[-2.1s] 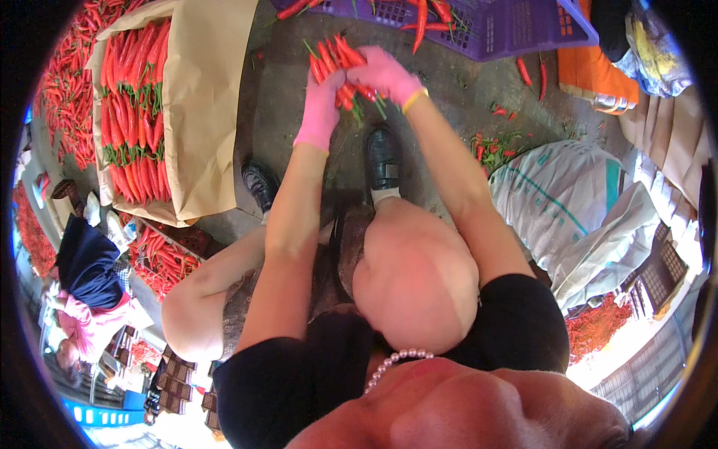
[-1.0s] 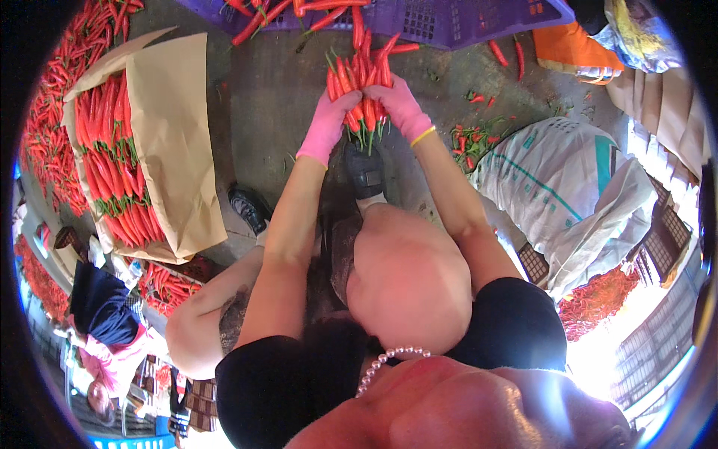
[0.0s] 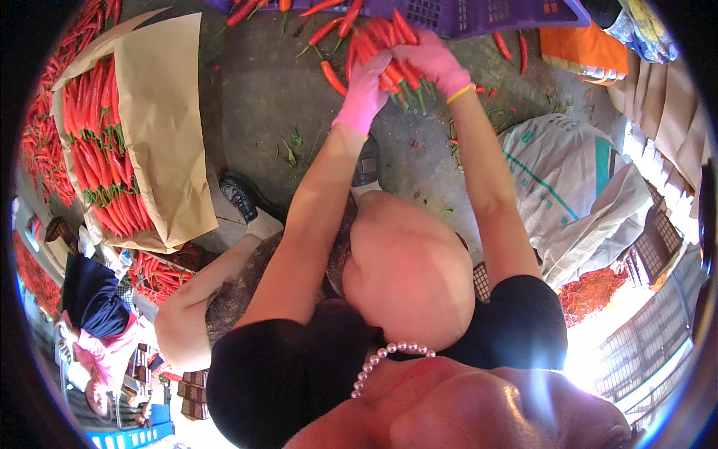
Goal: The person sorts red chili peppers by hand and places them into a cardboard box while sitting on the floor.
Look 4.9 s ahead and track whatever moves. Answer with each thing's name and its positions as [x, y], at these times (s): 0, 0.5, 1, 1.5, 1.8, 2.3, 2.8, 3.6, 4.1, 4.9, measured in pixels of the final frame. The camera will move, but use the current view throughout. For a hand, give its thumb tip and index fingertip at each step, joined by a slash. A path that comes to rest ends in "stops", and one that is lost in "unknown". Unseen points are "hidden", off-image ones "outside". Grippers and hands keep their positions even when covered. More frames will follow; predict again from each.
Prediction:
bunch of red chili peppers: [389, 58] [334, 55] [306, 126] [335, 116] [322, 129] [294, 150] [314, 186] [181, 174] [135, 221] [139, 232]
left hand: [385, 59]/[390, 47] [344, 37]/[342, 26] [302, 119]/[301, 101] [343, 107]/[339, 89] [320, 120]/[324, 97] [284, 122]/[307, 123] [311, 167]/[334, 175] [192, 159]/[226, 136] [136, 223]/[137, 199] [165, 259]/[162, 243]
right hand: [393, 55]/[392, 45] [337, 51]/[341, 26] [308, 132]/[304, 97] [336, 117]/[338, 88] [324, 123]/[334, 86] [289, 135]/[292, 114] [316, 169]/[316, 180] [193, 156]/[192, 127] [133, 219]/[127, 218] [154, 201]/[124, 230]

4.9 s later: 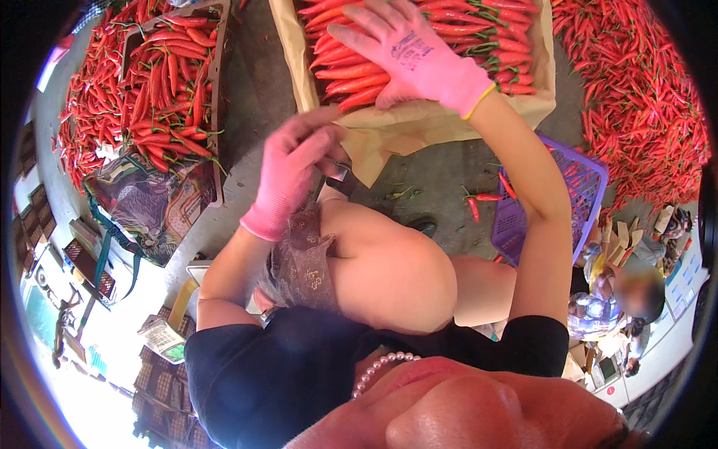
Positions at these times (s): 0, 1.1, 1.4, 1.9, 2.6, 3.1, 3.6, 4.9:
bunch of red chili peppers: [353, 70] [386, 80] stops
single red chili pepper: hidden [303, 149] [410, 142] [456, 53] [454, 64] [363, 85] [433, 99] hidden
single red chili pepper: hidden hidden hidden hidden [382, 94] [382, 94] [459, 136] hidden
left hand: [324, 129]/[336, 112] [278, 206]/[274, 207] [379, 196]/[389, 167] [354, 79]/[343, 35] [340, 112]/[339, 103] [355, 102]/[355, 91] [370, 125]/[385, 105] [520, 147]/[526, 141]
right hand: [386, 89]/[339, 26] [376, 169]/[346, 98] [424, 198]/[402, 158] [431, 66]/[440, 54] [438, 73]/[440, 56] [389, 66]/[387, 62] [463, 125]/[462, 104] [536, 177]/[547, 164]

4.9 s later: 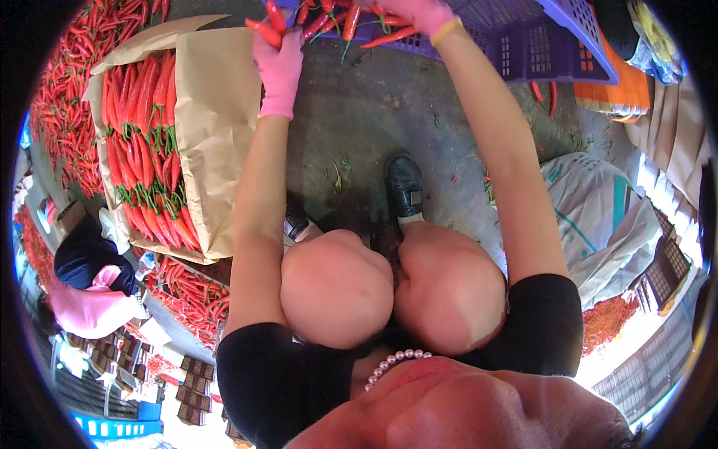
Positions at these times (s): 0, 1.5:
handful of loose red chili peppers: [348, 19] [355, 43]
left hand: [309, 27]/[303, 14] [324, 23]/[311, 14]
right hand: outside [380, 63]/[372, 44]

